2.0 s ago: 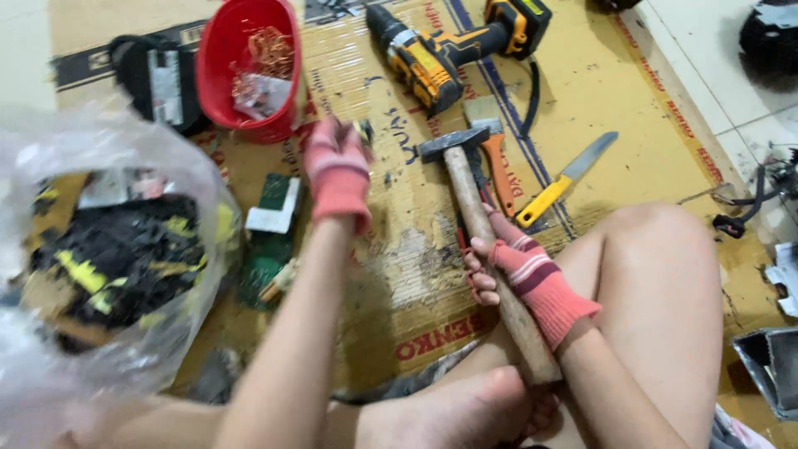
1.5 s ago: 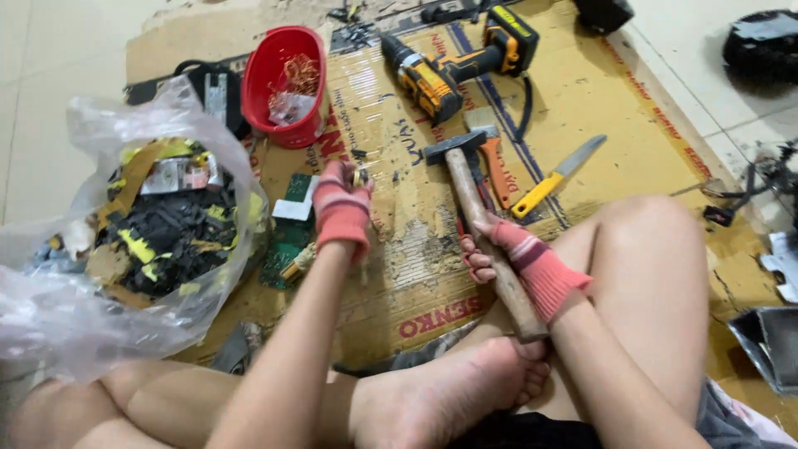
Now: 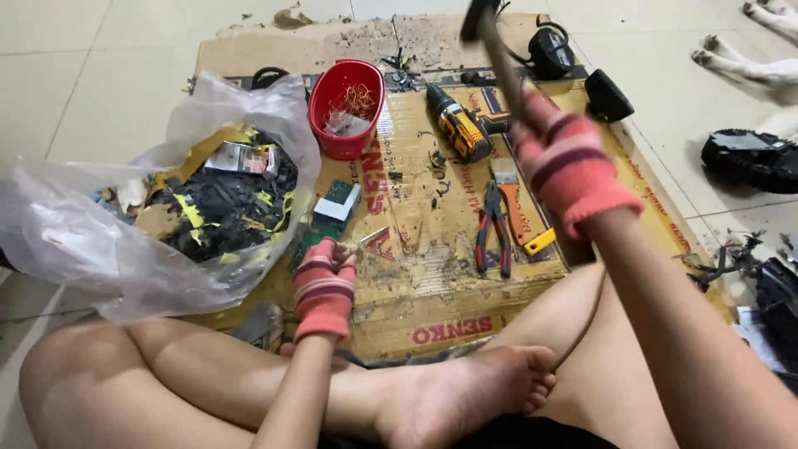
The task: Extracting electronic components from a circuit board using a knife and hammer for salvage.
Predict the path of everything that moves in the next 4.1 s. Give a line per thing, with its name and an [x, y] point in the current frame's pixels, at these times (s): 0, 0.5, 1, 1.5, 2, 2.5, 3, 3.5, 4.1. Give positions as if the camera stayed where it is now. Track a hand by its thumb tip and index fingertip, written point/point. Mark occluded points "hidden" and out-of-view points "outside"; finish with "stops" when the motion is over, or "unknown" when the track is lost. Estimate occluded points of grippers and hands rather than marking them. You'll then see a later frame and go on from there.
wooden-handled hammer: [514, 94] [474, 175] [519, 60] [504, 211] [517, 197] [538, 209] [538, 217] [540, 217] [505, 116]
small black and yellow transformer: [436, 160] [436, 160] [436, 160] hidden hidden hidden [404, 178] stops
left hand: [350, 260]/[347, 252] [352, 249]/[350, 248] [356, 247]/[354, 248] [428, 183]/[417, 179] [436, 167]/[439, 166] [415, 167]/[410, 161] [421, 185]/[411, 163] [422, 195]/[407, 176] [352, 286]/[352, 282]
right hand: [513, 123]/[506, 109] [471, 186]/[471, 165] [510, 91]/[513, 22] [500, 221]/[503, 201] [516, 217]/[517, 199] [528, 228]/[536, 210] [534, 226]/[536, 213] [525, 226]/[536, 209] [476, 125]/[471, 108]

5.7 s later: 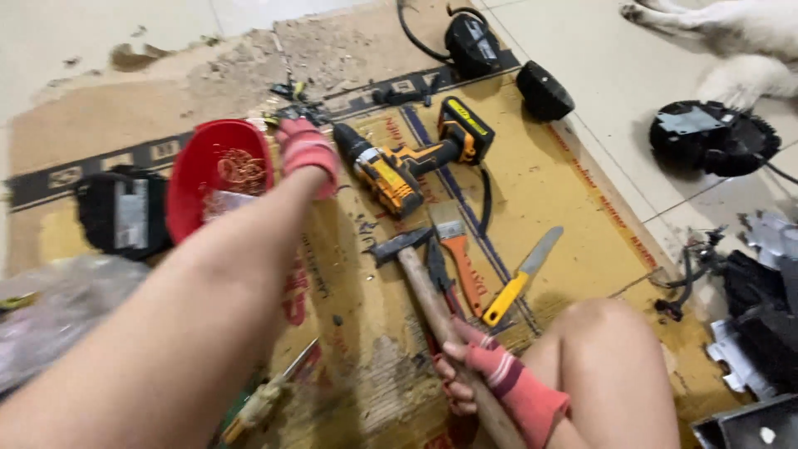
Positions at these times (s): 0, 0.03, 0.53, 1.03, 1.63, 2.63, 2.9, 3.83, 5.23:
wooden-handled hammer: [443, 324] [439, 327] [427, 310] [435, 331] [407, 389] stops
small black and yellow transformer: hidden hidden hidden hidden [341, 412] outside outside outside outside
left hand: [313, 152]/[301, 134] [309, 150]/[293, 130] [303, 118]/[296, 110] [371, 160]/[363, 147] outside outside outside outside outside
right hand: [453, 352]/[445, 318] [451, 352]/[444, 319] [436, 336]/[427, 305] [433, 333]/[423, 305] outside outside outside outside outside

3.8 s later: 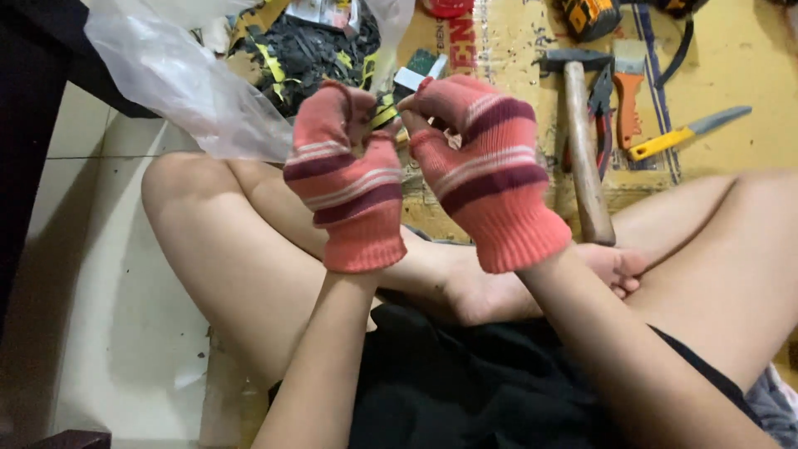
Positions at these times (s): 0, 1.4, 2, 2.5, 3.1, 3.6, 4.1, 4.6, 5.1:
small black and yellow transformer: [384, 116] [430, 140] [444, 145] [445, 154] [485, 137] [600, 92] [583, 90] [508, 126] [469, 120]
left hand: [384, 131]/[370, 105] [420, 163]/[434, 127] [428, 173]/[450, 138] [429, 177]/[457, 139] [487, 151]/[500, 137] [607, 103]/[627, 85] [586, 101]/[602, 77] [520, 138]/[525, 105] [486, 131]/[464, 80]
right hand: [407, 124]/[401, 120] [446, 134]/[454, 133] [463, 137]/[469, 139] [461, 148]/[463, 151] [503, 134]/[500, 141] [603, 106]/[618, 99] [603, 96]/[599, 93] [524, 126]/[521, 125] [510, 129]/[495, 138]

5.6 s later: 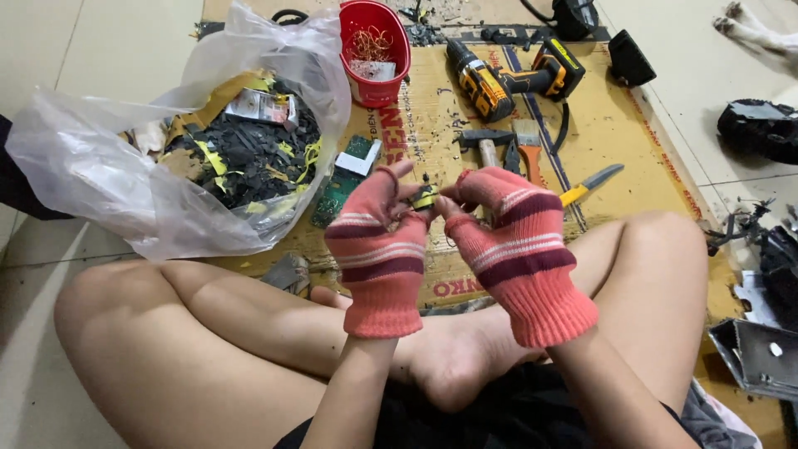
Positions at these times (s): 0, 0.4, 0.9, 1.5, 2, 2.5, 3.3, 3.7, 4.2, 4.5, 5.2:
small black and yellow transformer: [424, 200] [437, 204] [446, 208] [454, 215] [449, 204] [465, 208] [466, 207] [473, 214] [359, 215] [291, 237] [269, 225]
short yellow tape strip: hidden hidden hidden hidden hidden [480, 191] [498, 196] [486, 198] [476, 176] hidden hidden
left hand: [428, 206]/[411, 153] [426, 208]/[438, 174] [439, 228]/[442, 183] [470, 246]/[447, 181] [469, 201]/[466, 215] [454, 206]/[464, 192] [477, 208]/[461, 194] [474, 220]/[474, 202] [342, 211]/[357, 193] [280, 235]/[290, 225] [264, 230]/[261, 215]
right hand: [445, 207]/[441, 205] [460, 205]/[455, 213] [478, 212]/[463, 212] [476, 197]/[472, 212] [483, 187]/[476, 200] [509, 164]/[498, 181] [483, 192]/[485, 213] [549, 212]/[565, 189] [497, 157]/[493, 167] [358, 140]/[363, 157] [249, 166]/[262, 165]

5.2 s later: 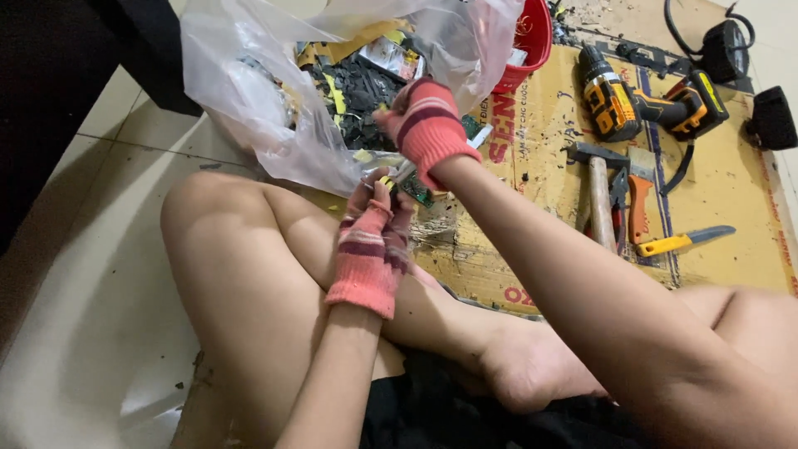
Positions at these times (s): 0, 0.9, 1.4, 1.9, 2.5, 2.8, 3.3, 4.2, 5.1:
small black and yellow transformer: [388, 186] [516, 186] [620, 224] [652, 242] [462, 178] [378, 181] [414, 169] [386, 153] [458, 196]
left hand: [383, 189]/[383, 173] [516, 205]/[515, 167] [601, 248]/[612, 204] [640, 263]/[658, 215] [452, 188]/[456, 161] [376, 176]/[373, 153] [396, 178]/[401, 148] [366, 158]/[370, 147] [453, 173]/[443, 175]
right hand: [381, 123]/[390, 126] [563, 182]/[558, 172] [649, 244]/[665, 236] [718, 237]/[726, 239] [478, 142]/[464, 143] [421, 166]/[410, 150] [440, 157]/[427, 168] [441, 143]/[429, 141] [481, 189]/[484, 201]

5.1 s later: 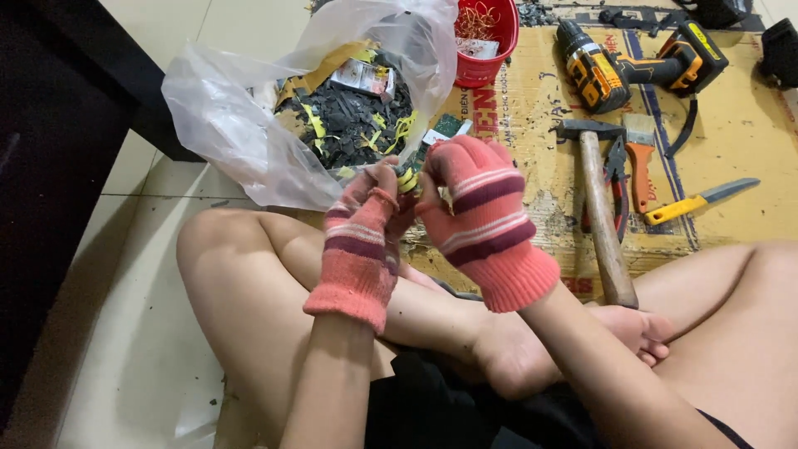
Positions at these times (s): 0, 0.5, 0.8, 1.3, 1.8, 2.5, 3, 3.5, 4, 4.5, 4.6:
small black and yellow transformer: [407, 181] [414, 195] [420, 182] [412, 176] [421, 185] [402, 197] [436, 195] [430, 195] [383, 196] [374, 201] [373, 202]
long yellow tape strip: hidden hidden [439, 166] [426, 147] [441, 163] [419, 202] [447, 192] [450, 181] [439, 157] hidden hidden
left hand: [403, 160]/[401, 164] [414, 175]/[411, 174] [411, 172]/[415, 160] [384, 168]/[389, 153] [430, 193]/[428, 175] [405, 197]/[393, 190] [440, 199]/[430, 202] [434, 208]/[432, 201] [378, 193]/[374, 194] [363, 202]/[367, 206] [360, 200]/[368, 207]
right hand: [417, 170]/[419, 181] [425, 190]/[432, 197] [469, 171]/[466, 161] [430, 168]/[422, 166] [446, 156]/[449, 186] [439, 215]/[425, 203] [448, 185]/[439, 187] [463, 194]/[454, 181] [433, 171]/[431, 156] [375, 143]/[373, 132] [367, 138]/[368, 128]

